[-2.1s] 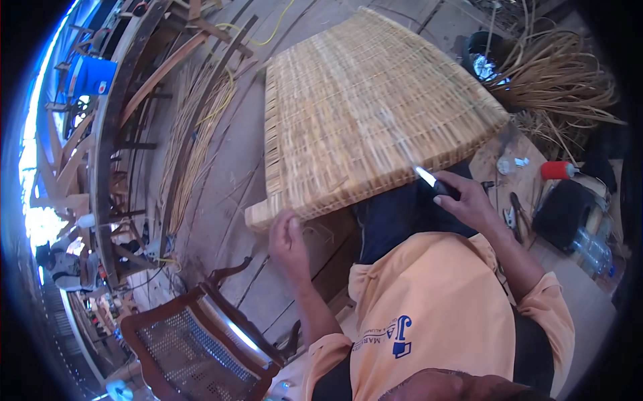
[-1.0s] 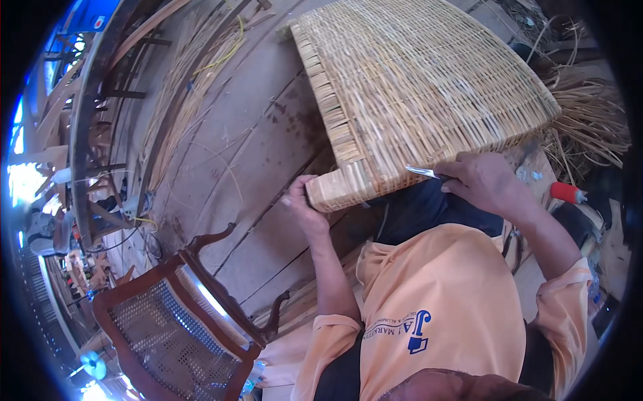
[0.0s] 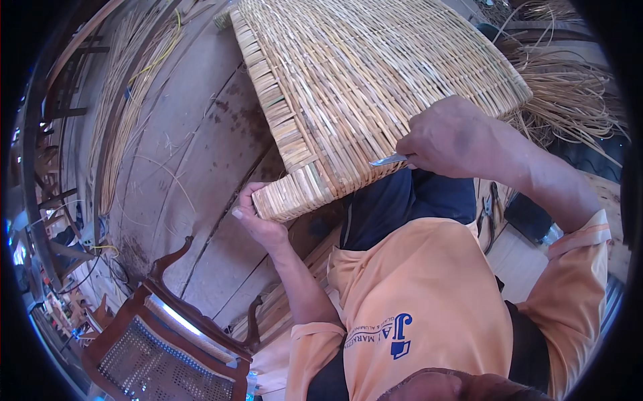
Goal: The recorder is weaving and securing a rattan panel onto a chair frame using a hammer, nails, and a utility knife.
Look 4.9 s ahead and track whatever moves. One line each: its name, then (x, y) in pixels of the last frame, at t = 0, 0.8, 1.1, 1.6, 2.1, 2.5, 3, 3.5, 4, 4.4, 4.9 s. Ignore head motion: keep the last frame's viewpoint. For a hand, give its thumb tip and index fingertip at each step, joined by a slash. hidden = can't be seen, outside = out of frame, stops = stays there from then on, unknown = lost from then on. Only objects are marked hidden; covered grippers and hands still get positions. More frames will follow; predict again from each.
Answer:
woven rattan panel: (367, 85) (358, 92) (359, 92) (370, 92) (385, 92) (392, 93) (383, 86) (367, 87) (359, 98) (375, 90) (375, 93)
black-handled knife: (394, 159) (390, 157) (388, 156) (396, 157) (411, 148) (411, 148) (395, 150) (384, 159) (383, 153) (395, 154) (393, 158)
left hand: (231, 212)/(261, 185) (224, 211)/(257, 187) (226, 210)/(258, 186) (228, 212)/(254, 185) (333, 198)/(305, 149) (335, 189)/(304, 144) (335, 190)/(305, 146) (339, 190)/(308, 146) stops
right hand: (418, 158)/(414, 148) (400, 162)/(403, 155) (410, 147)/(411, 144) (418, 168)/(409, 155) (421, 159)/(427, 148) (420, 159)/(424, 149) (412, 157)/(417, 141) (402, 148)/(398, 135) (401, 145)/(405, 129) (414, 161)/(416, 148) (411, 160)/(418, 146)

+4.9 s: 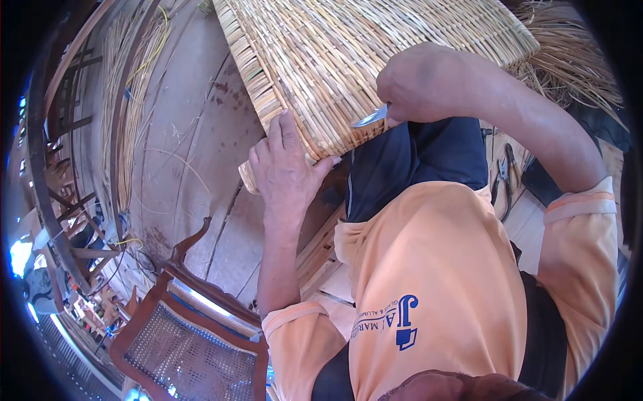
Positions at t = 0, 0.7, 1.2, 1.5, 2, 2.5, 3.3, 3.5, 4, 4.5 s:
woven rattan panel: (352, 50) (378, 48) (382, 49) (369, 51) (344, 44) (339, 37) (401, 27) (415, 23) (420, 19) (432, 13)
black-handled knife: (376, 116) (387, 122) (406, 121) (407, 119) (403, 124) (428, 114) (461, 153) (464, 147) (456, 143) (449, 142)
left hand: (328, 161)/(285, 112) (327, 158)/(288, 109) (356, 115)/(344, 88) (373, 76)/(373, 69) (346, 58)/(351, 54) (343, 54)/(349, 47) (402, 96)/(405, 86) (397, 85)/(399, 72) (379, 79)/(375, 73) (379, 88)/(375, 82)
right hand: (397, 116)/(404, 100) (394, 133)/(394, 129) (422, 130)/(430, 124) (417, 134)/(435, 129) (410, 133)/(438, 149) (398, 119)/(422, 133) (461, 171)/(464, 155) (461, 164)/(462, 148) (456, 160)/(454, 142) (450, 160)/(447, 151)

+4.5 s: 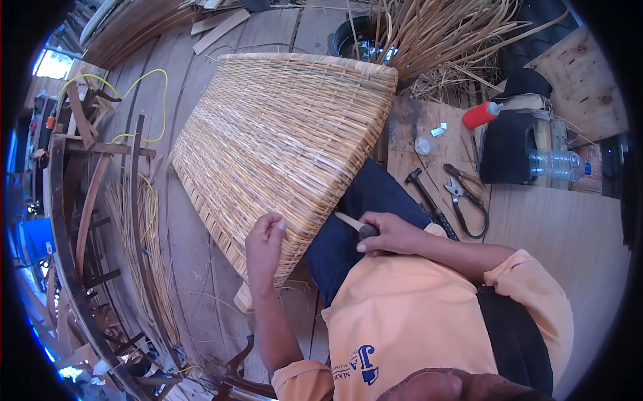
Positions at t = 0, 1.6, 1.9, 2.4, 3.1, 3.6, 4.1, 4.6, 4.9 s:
woven rattan panel: (281, 145) (263, 189) (271, 178) (269, 172) (284, 154) (290, 144) (297, 145) (292, 142) (289, 146)
black-handled knife: (359, 228) (368, 182) (344, 229) (349, 218) (440, 168) (461, 183) stops
small hammer: (427, 198) (427, 198) (427, 198) (427, 198) (427, 198) (433, 173) (434, 175) (446, 168) (439, 176)
left hand: (283, 225)/(281, 219) (272, 256)/(265, 245) (297, 251)/(288, 245) (292, 221)/(266, 206) (333, 230)/(305, 207) (312, 221)/(285, 201) (376, 217)/(360, 201) (332, 197)/(311, 171) (336, 195)/(311, 170)
right hand: (358, 246)/(360, 236) (371, 191)/(370, 191) (352, 241)/(348, 231) (353, 232)/(355, 222) (436, 173)/(440, 162) (442, 191)/(443, 178) (443, 190)/(443, 184) (448, 181)/(446, 176) (443, 188)/(443, 181)

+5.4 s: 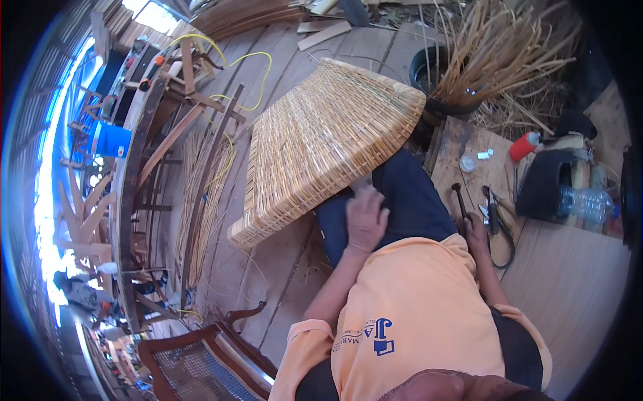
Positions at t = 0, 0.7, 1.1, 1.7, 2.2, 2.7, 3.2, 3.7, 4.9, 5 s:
woven rattan panel: (321, 140) (321, 140) (321, 140) (321, 140) (318, 147) (321, 136) (329, 140) (318, 129) (256, 191) (253, 190)
small hammer: (462, 206) (425, 189) (404, 182) (393, 174) (443, 198) (445, 240) hidden hidden hidden hidden
left hand: (381, 208)/(373, 191) (384, 217)/(380, 212) (378, 223)/(376, 215) (378, 225)/(376, 216) (234, 205)/(232, 205) (257, 212)/(261, 213) (240, 213)/(245, 213) (278, 232)/(276, 237) (237, 262)/(246, 236) (242, 272)/(248, 244)
right hand: (466, 220)/(466, 214) (436, 211)/(445, 211) (418, 199)/(425, 199) (408, 190)/(413, 191) (449, 219)/(450, 222) (446, 266)/(453, 267) (432, 87)/(425, 81) (360, 73)/(363, 55) (309, 240)/(269, 226) (312, 239)/(277, 224)

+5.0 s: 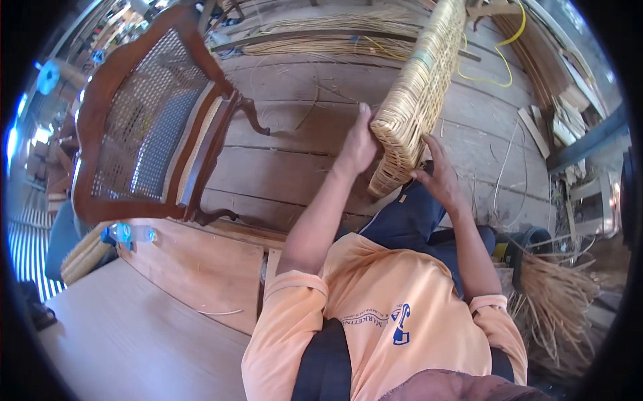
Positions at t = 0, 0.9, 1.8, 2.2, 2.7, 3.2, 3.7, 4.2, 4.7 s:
woven rattan panel: (417, 95) (426, 99) (432, 96) (438, 96) (436, 97) (434, 98) (435, 114) (442, 111) (441, 114)
thin glue applicator stick: (462, 298) (462, 298) (462, 298) (462, 298) (474, 293) (485, 288) (503, 172) (451, 124) (451, 121)
left hand: (361, 105)/(390, 106) (394, 145)/(395, 119) (361, 128)/(367, 107) (368, 126)/(371, 107) (371, 129)/(380, 112) (384, 133)/(388, 114) (405, 150)/(407, 128) (404, 149)/(416, 132) (424, 152)/(423, 129)
right hand: (414, 175)/(424, 136) (420, 186)/(435, 157) (494, 297)/(496, 296) (471, 313)/(471, 314) (467, 299)/(469, 302) (472, 298)/(472, 297) (483, 221)/(485, 211) (448, 187)/(447, 169) (443, 188)/(440, 166)

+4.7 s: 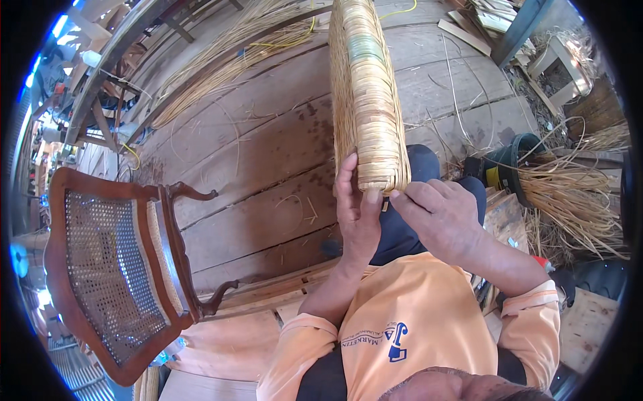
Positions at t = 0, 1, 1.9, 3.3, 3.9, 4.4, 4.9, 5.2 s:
small clear cup of white glue: (502, 238) (502, 238) (487, 230) (392, 234) (378, 233) (384, 231) (368, 222) (368, 222)
thin glue applicator stick: (388, 192) (513, 192) hidden (468, 196) (393, 229) (399, 230) (395, 212) (392, 194)
left hand: (370, 194)/(355, 153) (359, 187)/(347, 153) (388, 218)/(373, 198) (406, 249)/(386, 211) (387, 247)/(364, 217) (390, 246)/(367, 215) (384, 240)/(351, 203) (382, 241)/(351, 203)
right hand: (412, 218)/(397, 198) (515, 208)/(516, 198) (485, 236)/(498, 229) (471, 227)/(464, 220) (415, 254)/(405, 241) (418, 252)/(410, 247) (435, 231)/(422, 214) (435, 222)/(418, 204)

